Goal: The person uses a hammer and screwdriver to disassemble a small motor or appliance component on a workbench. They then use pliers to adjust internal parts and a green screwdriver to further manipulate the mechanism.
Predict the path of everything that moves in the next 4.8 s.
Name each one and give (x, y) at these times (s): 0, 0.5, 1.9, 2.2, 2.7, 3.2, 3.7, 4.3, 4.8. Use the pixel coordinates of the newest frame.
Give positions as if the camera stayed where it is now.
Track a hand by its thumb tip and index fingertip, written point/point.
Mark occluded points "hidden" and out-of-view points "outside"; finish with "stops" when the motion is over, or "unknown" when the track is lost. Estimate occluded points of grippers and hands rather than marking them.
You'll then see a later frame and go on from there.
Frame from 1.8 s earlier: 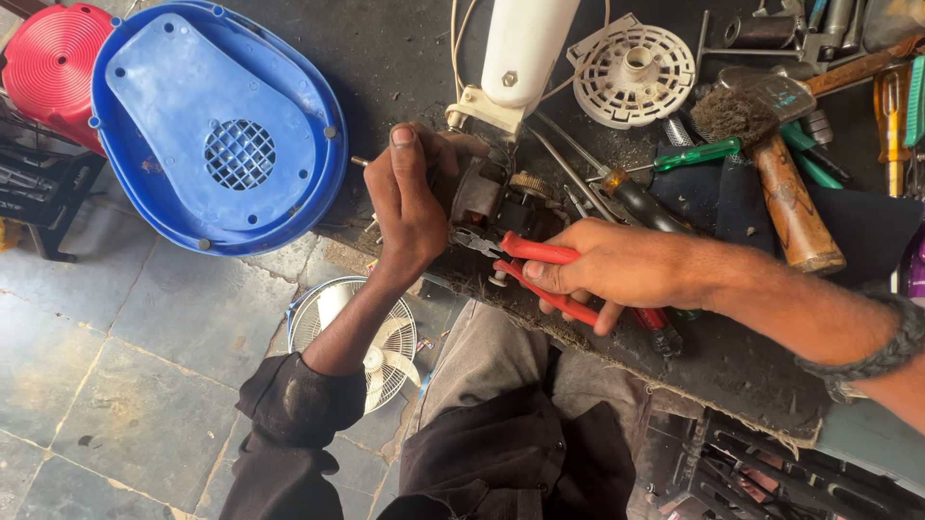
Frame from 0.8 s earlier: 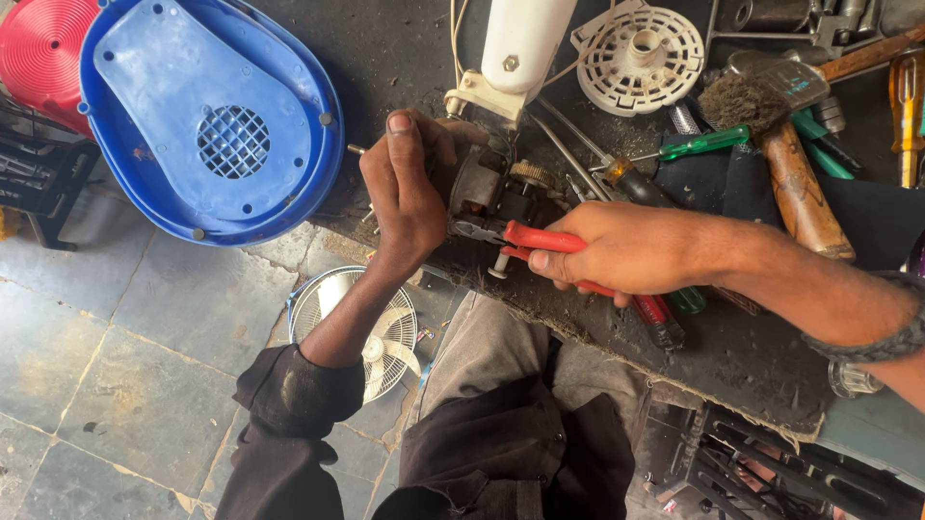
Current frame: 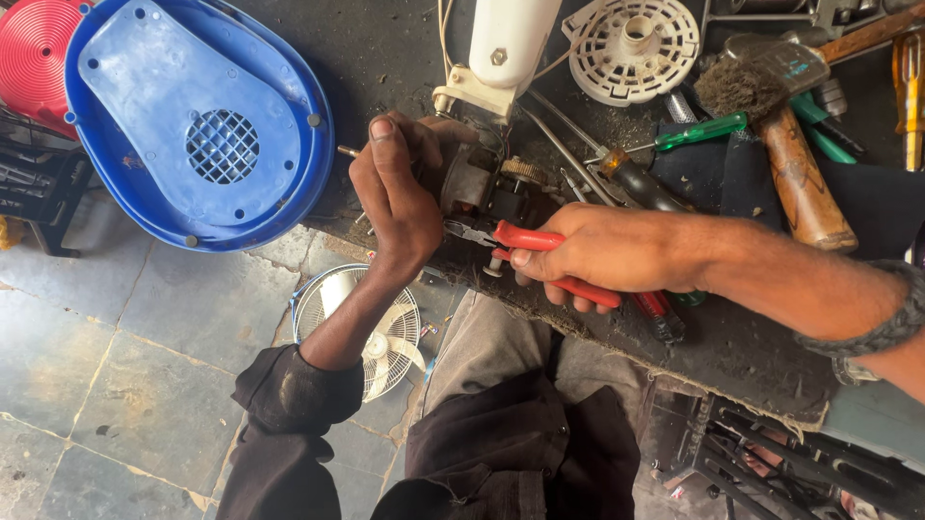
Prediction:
red-handled pliers: (520, 246) (514, 247) (516, 249) (508, 254) (507, 256) (506, 254) (511, 259) (599, 273) (732, 264)
left hand: (375, 123)/(425, 160) (370, 130)/(424, 164) (379, 127)/(426, 162) (379, 131)/(422, 166) (380, 132)/(420, 166) (377, 130)/(422, 162) (383, 126)/(424, 157) (375, 115)/(422, 150) (398, 116)/(441, 149)
right hand: (513, 259)/(539, 293) (497, 272)/(559, 303) (515, 285)/(571, 297) (502, 290)/(561, 300) (510, 285)/(555, 293) (520, 282)/(555, 295) (521, 295)/(563, 309) (606, 334)/(595, 267) (675, 330)/(633, 250)

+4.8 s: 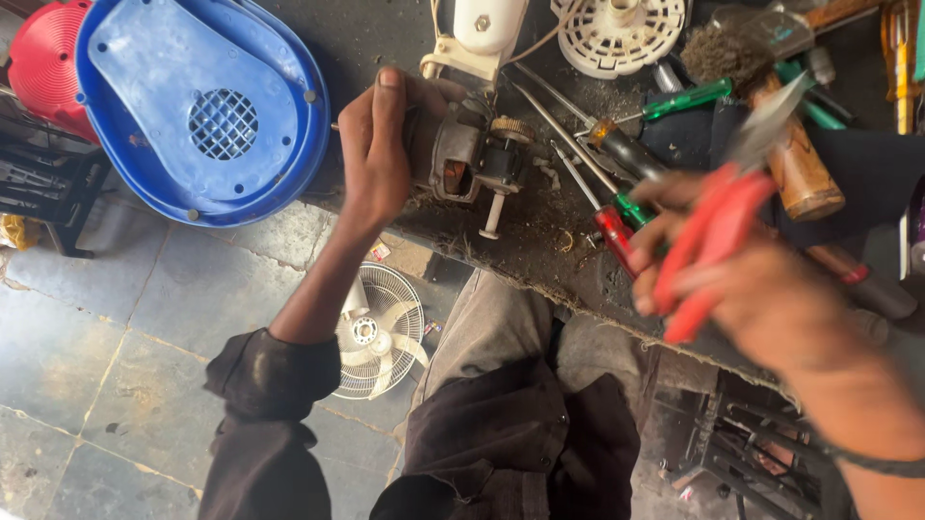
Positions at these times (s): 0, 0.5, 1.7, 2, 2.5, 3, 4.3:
red-handled pliers: (723, 209) (568, 210) (522, 184) (515, 186) (510, 181) (649, 191) (713, 177)
metal fan motor: (454, 149) (445, 149) (447, 144) (454, 137) (454, 137) (466, 139) (474, 143)
left hand: (383, 75)/(430, 115) (370, 80)/(426, 83) (368, 78)/(427, 87) (366, 74)/(423, 83) (366, 74)/(418, 89) stops
right hand: (666, 279)/(624, 207) (569, 253)/(563, 191) (564, 182)/(544, 136) (554, 180)/(541, 133) (524, 179)/(536, 136) (632, 214)/(666, 161) (643, 255)/(671, 233)

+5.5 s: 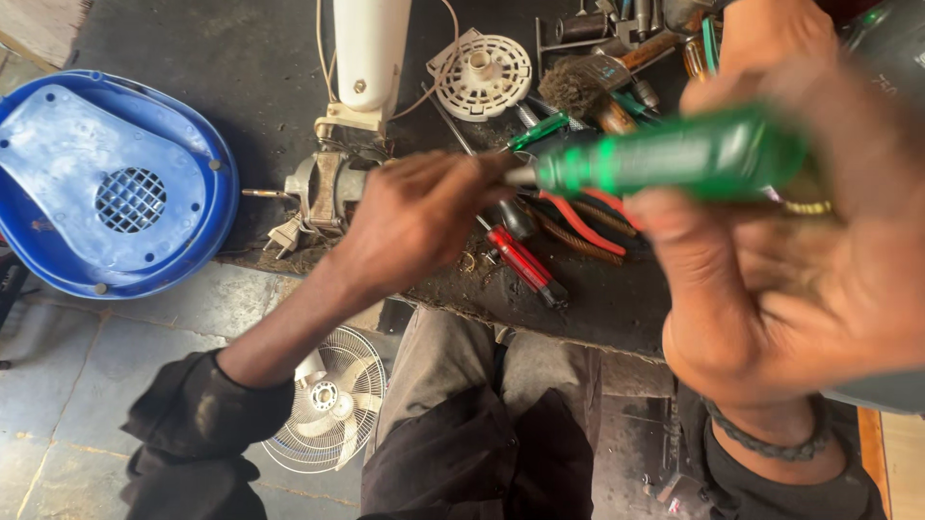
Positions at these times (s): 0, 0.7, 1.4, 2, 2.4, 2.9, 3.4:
red-handled pliers: (581, 214) (560, 199) (556, 196) (553, 198) (550, 218) stops
large green-handled screwdriver: (607, 165) (307, 81) (352, 105) (363, 92) (393, 97) (389, 105) (358, 100)
left hand: (488, 184)/(502, 150) (306, 120)/(342, 109) (346, 148)/(366, 132) (355, 137)/(378, 134) (376, 142)/(397, 141) (375, 141)/(395, 142) (357, 134)/(377, 128)
right hand: (638, 170)/(729, 42) (566, 236)/(595, 192) (563, 231)/(587, 194) (555, 232)/(579, 196) (526, 287)/(546, 264) (660, 205)/(668, 201) (576, 297)/(588, 214)

